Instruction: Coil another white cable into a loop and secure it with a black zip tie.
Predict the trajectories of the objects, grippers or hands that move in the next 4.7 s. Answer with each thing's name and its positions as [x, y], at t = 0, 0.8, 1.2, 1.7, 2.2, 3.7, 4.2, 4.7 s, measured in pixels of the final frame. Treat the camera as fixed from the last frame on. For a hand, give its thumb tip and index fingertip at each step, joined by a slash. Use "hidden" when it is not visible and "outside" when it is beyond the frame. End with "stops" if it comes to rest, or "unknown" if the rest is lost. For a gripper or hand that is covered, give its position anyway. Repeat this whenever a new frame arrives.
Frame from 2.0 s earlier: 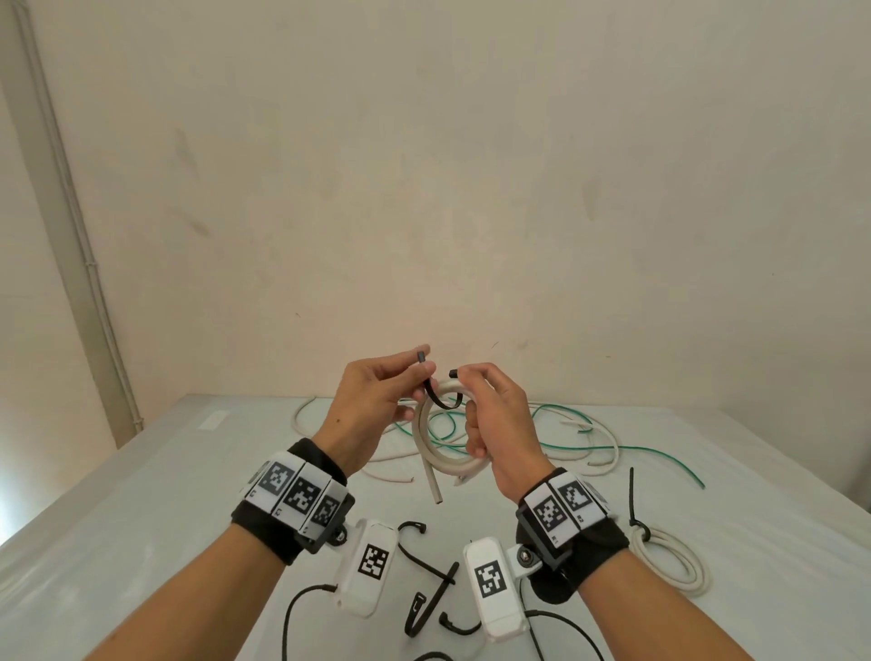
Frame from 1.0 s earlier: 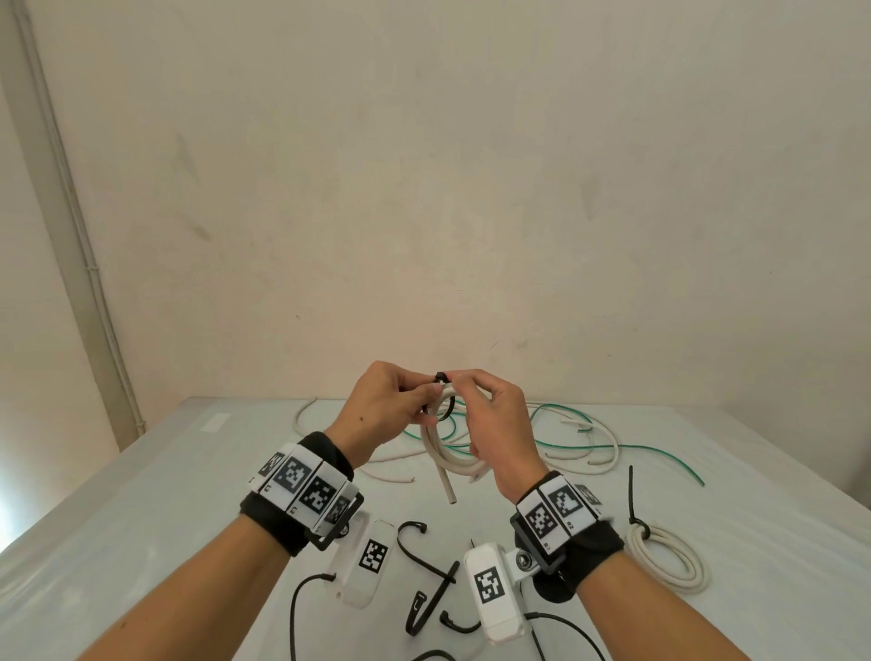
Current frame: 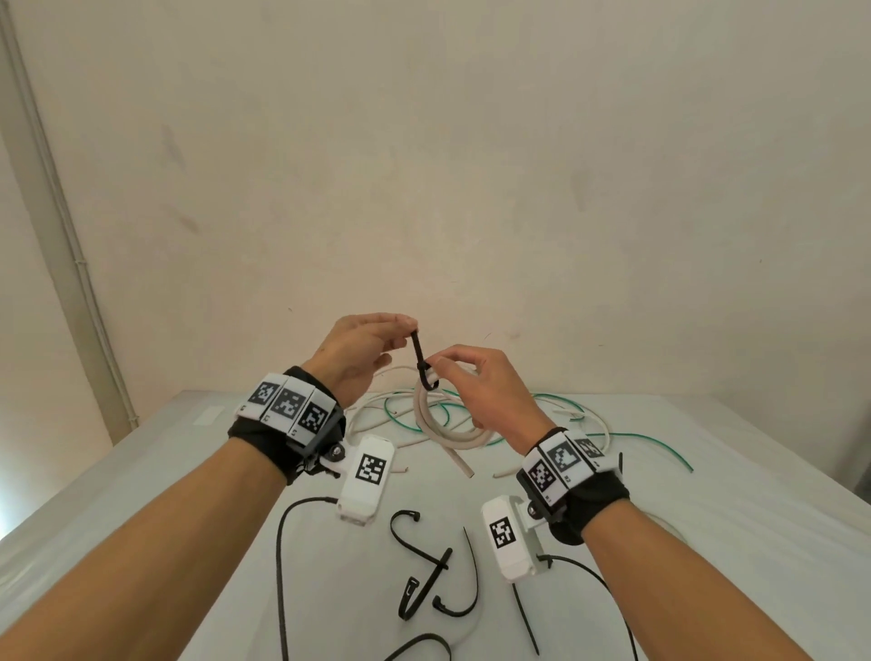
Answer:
thick white cable: [450, 423] [450, 423] [445, 420] [446, 417] [452, 426] [461, 407] [580, 414] [666, 508]
black zip tie: [423, 364] [430, 352] [435, 358] [433, 350] [432, 355] [451, 332] [562, 368] [677, 475]
left hand: [416, 328]/[414, 327] [436, 352]/[440, 351] [438, 355]/[442, 343] [433, 343]/[437, 335] [438, 349]/[440, 346] [460, 340]/[465, 347] [523, 404]/[523, 423] [527, 430]/[536, 449]
right hand: [437, 354]/[428, 366] [453, 348]/[444, 366] [453, 335]/[436, 352] [443, 333]/[427, 350] [452, 347]/[435, 363] [481, 391]/[477, 388] [607, 393]/[595, 393] [688, 499]/[689, 500]

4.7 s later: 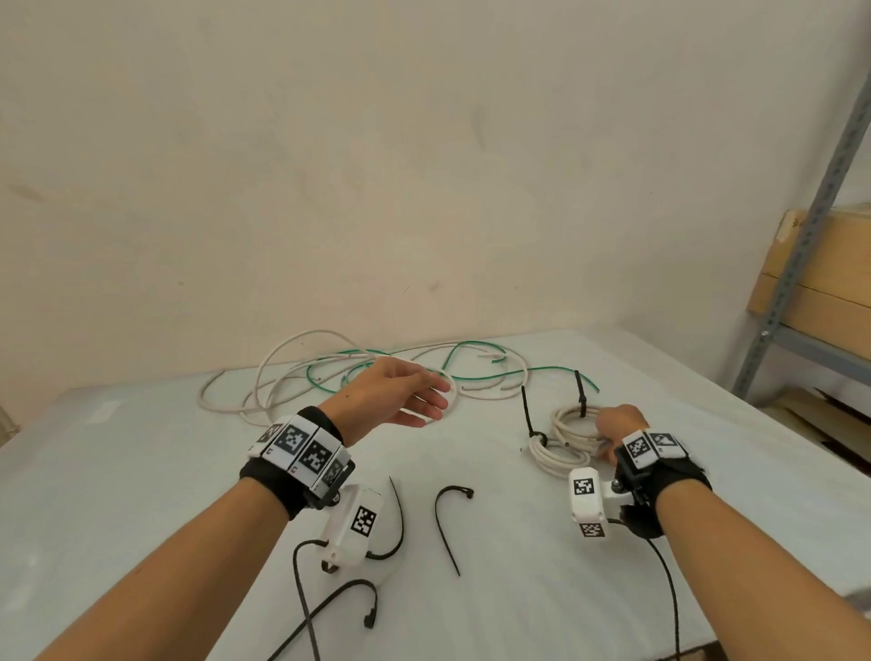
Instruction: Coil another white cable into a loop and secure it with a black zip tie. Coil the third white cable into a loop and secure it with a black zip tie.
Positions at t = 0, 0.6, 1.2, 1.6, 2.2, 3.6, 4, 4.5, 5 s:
long white cable: [293, 354] [351, 346] [309, 303] [295, 262] [314, 322] [313, 307] [354, 328] [331, 273] [308, 251]
left hand: [434, 374]/[446, 392] [348, 349]/[348, 354] [255, 297]/[274, 310] [215, 238]/[242, 246] [265, 314]/[281, 323] [339, 355]/[333, 362] [338, 325]/[339, 301] [253, 266]/[246, 289] [268, 269]/[268, 272]
right hand: [591, 416]/[594, 417] [437, 383]/[437, 391] [427, 413]/[434, 402] [438, 371]/[448, 372] [441, 274]/[423, 288] [372, 313]/[365, 323] [363, 329]/[353, 337] [406, 312]/[397, 332] [343, 285]/[334, 316]

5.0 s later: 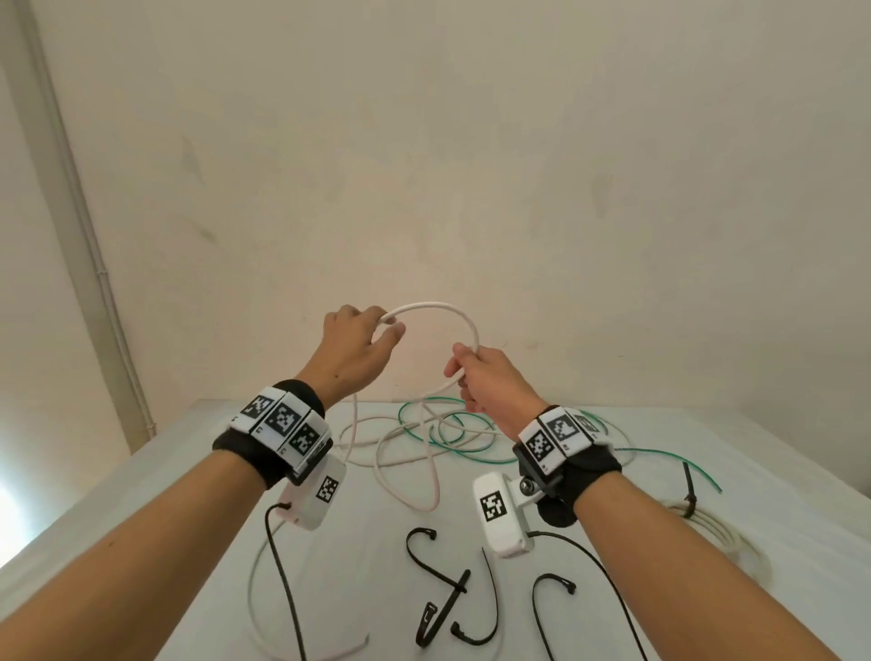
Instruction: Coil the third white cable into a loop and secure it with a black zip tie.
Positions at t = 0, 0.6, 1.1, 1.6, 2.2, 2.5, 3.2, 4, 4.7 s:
long white cable: [433, 308] [423, 364] [401, 376] [406, 366] [395, 380] [389, 394] [379, 343] [343, 375] [338, 375]
left hand: [399, 323]/[395, 324] [382, 369]/[396, 390] [372, 332]/[377, 345] [391, 330]/[420, 349] [391, 337]/[380, 365] [393, 343]/[380, 362] [371, 290]/[382, 326] [354, 317]/[350, 362] [339, 338]/[349, 373]
right hand: [462, 343]/[451, 373] [447, 351]/[435, 357] [413, 369]/[388, 392] [430, 336]/[420, 350] [427, 358]/[410, 378] [408, 357]/[389, 347] [399, 343]/[404, 379] [360, 344]/[348, 343] [365, 346]/[339, 350]

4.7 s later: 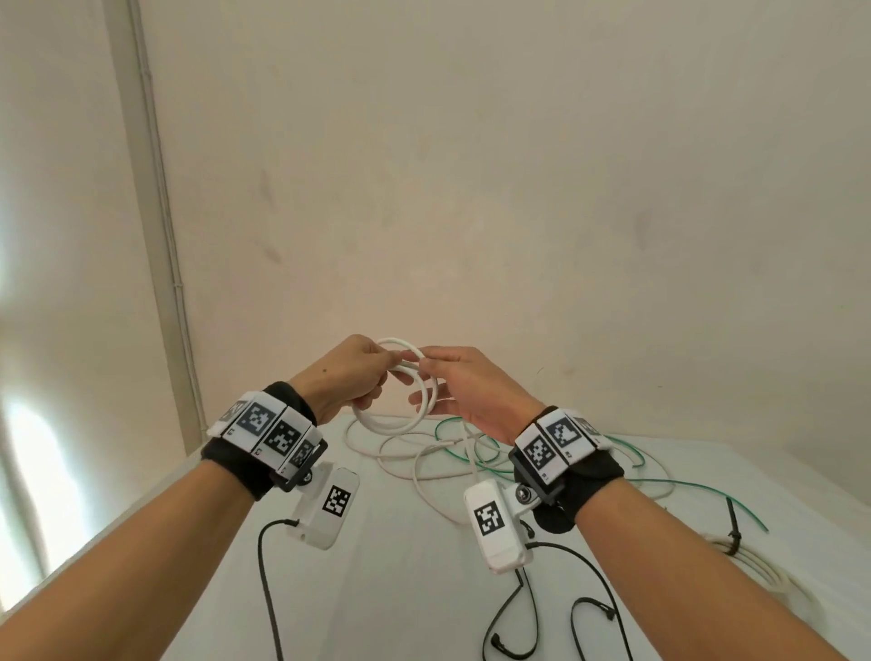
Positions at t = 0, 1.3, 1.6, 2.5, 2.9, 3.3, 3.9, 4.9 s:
long white cable: [396, 387] [453, 346] [454, 360] [459, 356] [457, 369] [454, 361] [449, 355] [480, 383]
left hand: [398, 353]/[406, 386] [448, 292]/[445, 333] [457, 312]/[445, 342] [447, 310]/[456, 338] [451, 325]/[454, 350] [445, 304]/[449, 337] [446, 297]/[448, 322] [476, 366]/[480, 366]
right hand: [422, 362]/[399, 364] [475, 334]/[462, 340] [475, 340]/[458, 348] [479, 347]/[468, 347] [492, 325]/[467, 360] [483, 325]/[480, 353] [461, 321]/[458, 360] [490, 342]/[469, 371]

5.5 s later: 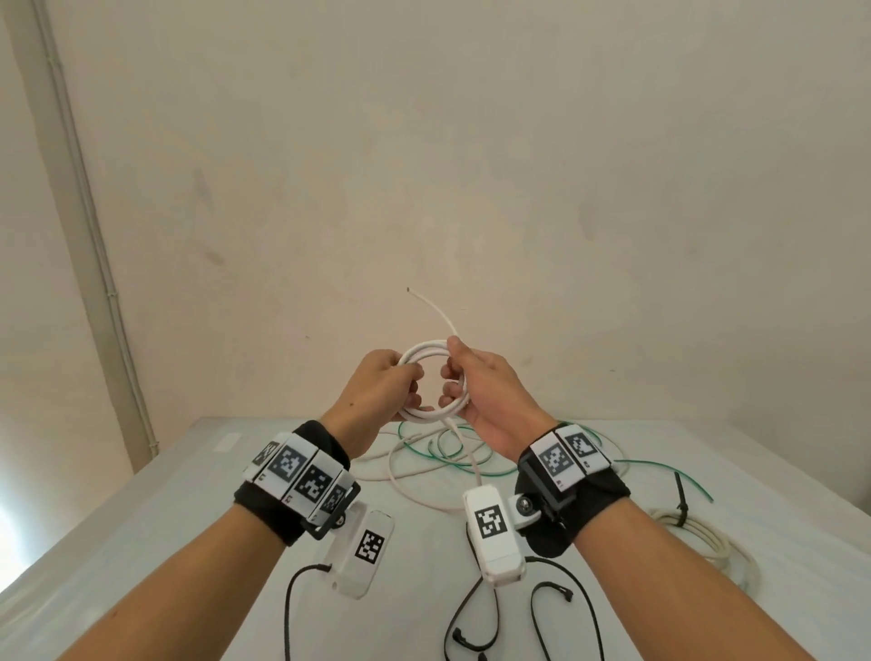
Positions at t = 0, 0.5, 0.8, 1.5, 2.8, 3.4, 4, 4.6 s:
long white cable: [433, 380] [441, 413] [436, 408] [443, 393] [424, 374] [434, 387] stops
left hand: [416, 371]/[419, 376] [420, 334]/[431, 370] [421, 334]/[404, 364] [436, 373]/[422, 396] [411, 351]/[394, 374] [434, 355]/[413, 378] [432, 344]/[445, 367] [425, 339]/[417, 362]
right hand: [452, 339]/[443, 362] [428, 356]/[445, 382] [424, 354]/[439, 379] [457, 346]/[446, 371] [457, 351]/[463, 369] [429, 326]/[433, 365] [457, 319]/[446, 360] [457, 341]/[445, 376]

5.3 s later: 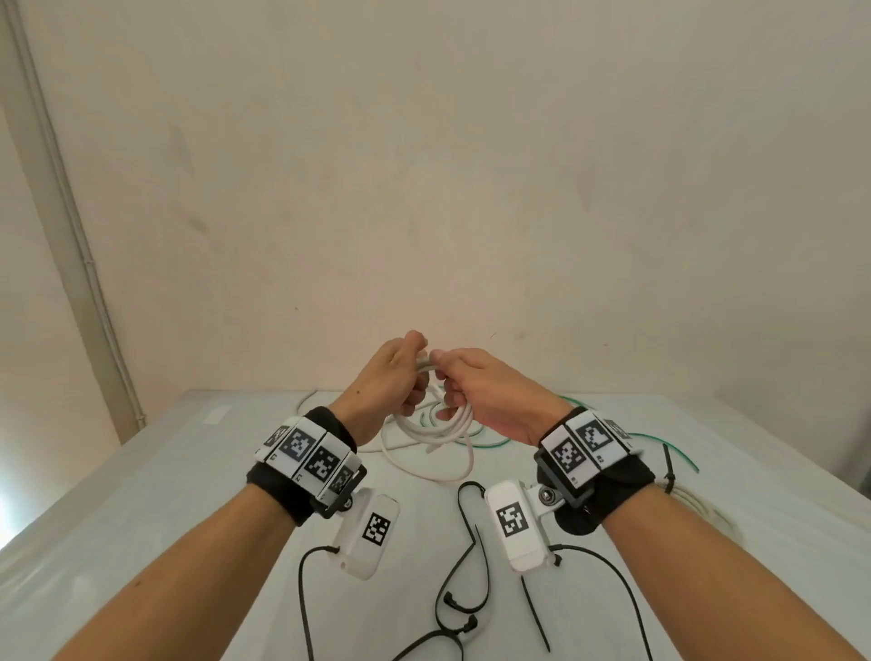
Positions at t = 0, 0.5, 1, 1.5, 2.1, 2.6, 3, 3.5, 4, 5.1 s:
long white cable: [435, 405] [417, 426] [416, 418] [401, 417] [397, 419] [409, 423] [419, 406] [428, 411] [428, 421] [426, 430]
black zip tie: [464, 511] [464, 511] [457, 511] [439, 461] [397, 377] [404, 384] [404, 374] [415, 368] [419, 390] [413, 391]
left hand: [423, 340]/[420, 366] [393, 382]/[388, 391] [394, 382]/[395, 387] [378, 385]/[378, 390] [377, 369]/[382, 388] [413, 370]/[428, 377] [409, 362]/[426, 360] [418, 363]/[441, 375] [414, 367]/[435, 387] [413, 380]/[411, 401]
right hand: [430, 351]/[425, 378] [455, 427]/[462, 457] [454, 500]/[470, 505] [437, 458]/[446, 463] [393, 399]/[398, 397] [408, 395]/[416, 394] [441, 370]/[426, 413] [429, 373]/[415, 390] [438, 370]/[427, 365] [430, 381]/[427, 383]

